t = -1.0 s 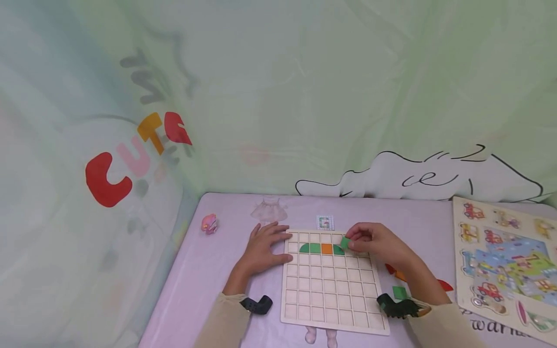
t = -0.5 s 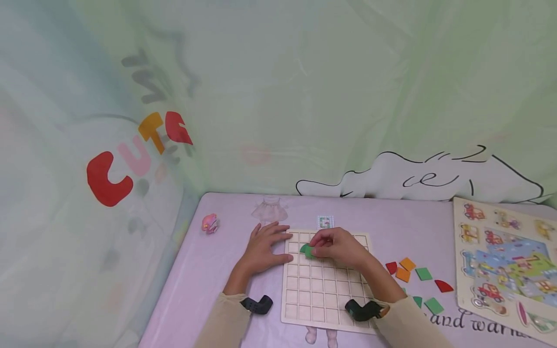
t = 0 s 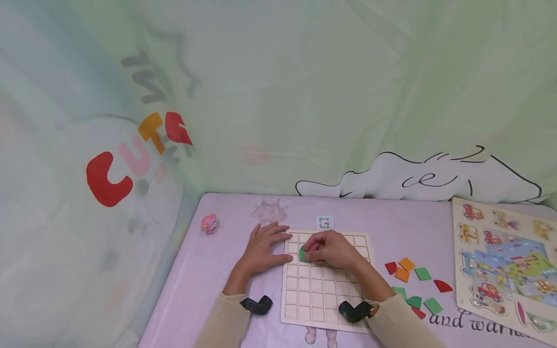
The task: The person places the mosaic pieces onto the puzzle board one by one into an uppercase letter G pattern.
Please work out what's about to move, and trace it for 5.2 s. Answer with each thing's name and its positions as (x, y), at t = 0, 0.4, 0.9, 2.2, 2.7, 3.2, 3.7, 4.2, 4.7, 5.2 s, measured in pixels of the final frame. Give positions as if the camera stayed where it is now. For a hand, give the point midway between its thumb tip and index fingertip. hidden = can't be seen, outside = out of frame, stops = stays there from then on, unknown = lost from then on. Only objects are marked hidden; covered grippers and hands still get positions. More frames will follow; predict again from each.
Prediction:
right hand: (318, 254) (317, 257) (318, 257) (318, 255) (340, 248) (390, 247) (411, 256) (415, 262) stops

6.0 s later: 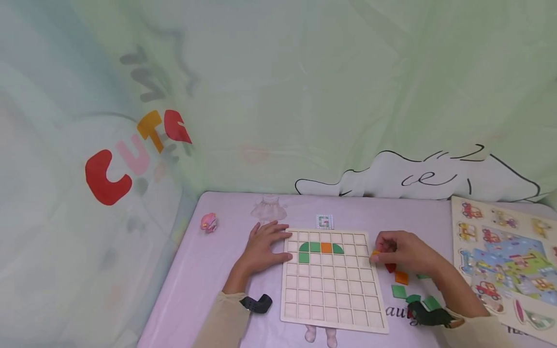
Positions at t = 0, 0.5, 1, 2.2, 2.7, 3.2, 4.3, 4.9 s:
orange square tile: (376, 256) (322, 258) (304, 266) stops
right hand: (385, 256) (335, 257) (319, 265) (320, 268) (320, 267) (321, 267) (386, 252) (430, 260)

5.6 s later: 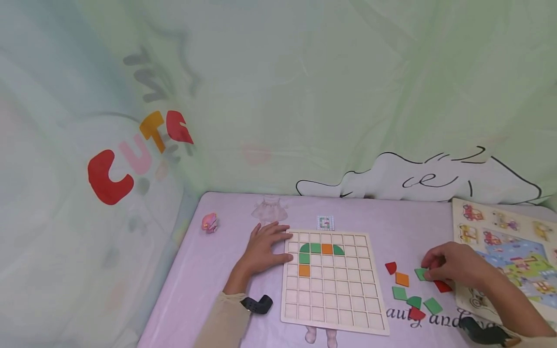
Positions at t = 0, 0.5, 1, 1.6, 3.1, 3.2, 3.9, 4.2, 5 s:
green square tile: (422, 275) (421, 276) (423, 279) (384, 276) (305, 284) stops
right hand: (433, 271) (433, 274) (435, 276) (395, 273) (319, 279) stops

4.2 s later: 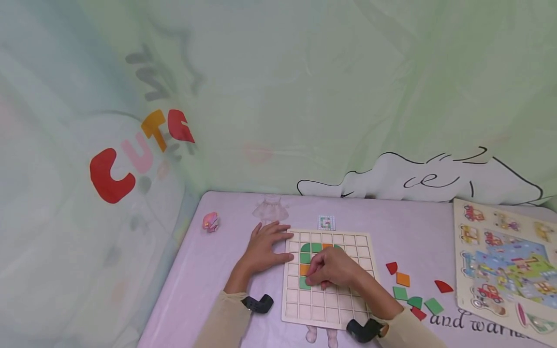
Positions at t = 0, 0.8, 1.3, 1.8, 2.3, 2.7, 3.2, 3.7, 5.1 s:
right hand: (320, 280) (321, 280) (322, 281) (328, 276) (371, 257) (400, 259) (404, 263) (406, 265) (395, 264)

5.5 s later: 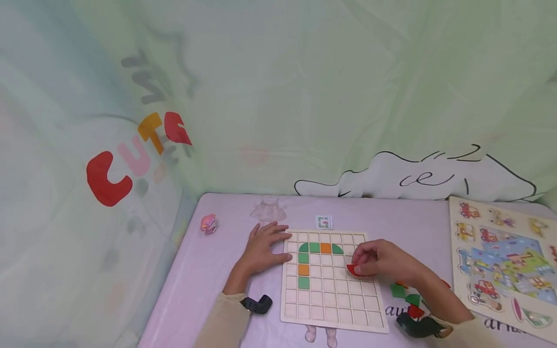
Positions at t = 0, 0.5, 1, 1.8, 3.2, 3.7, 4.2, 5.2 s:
red quarter-circle tile: (353, 270) (317, 284) (306, 295) stops
green square tile: (399, 291) (399, 291) (399, 291) (399, 291) (399, 291) (399, 291) (395, 288) (393, 281)
right hand: (364, 266) (332, 281) (320, 290) (320, 291) (360, 272) (398, 280) (404, 285) (404, 277)

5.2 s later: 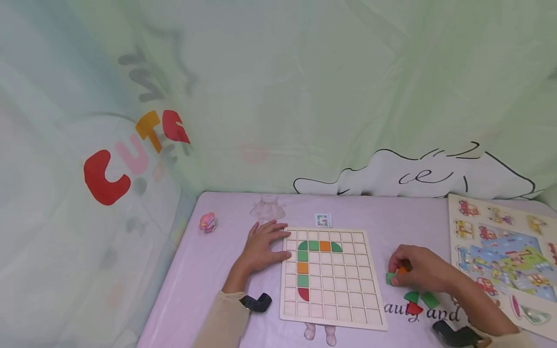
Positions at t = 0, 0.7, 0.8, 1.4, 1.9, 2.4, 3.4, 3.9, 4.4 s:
green square tile: (392, 279) (347, 280) (340, 282) (316, 292) stops
right hand: (402, 275) (360, 275) (353, 277) (330, 288) (329, 292) (330, 292) (330, 293) (337, 288) (388, 268)

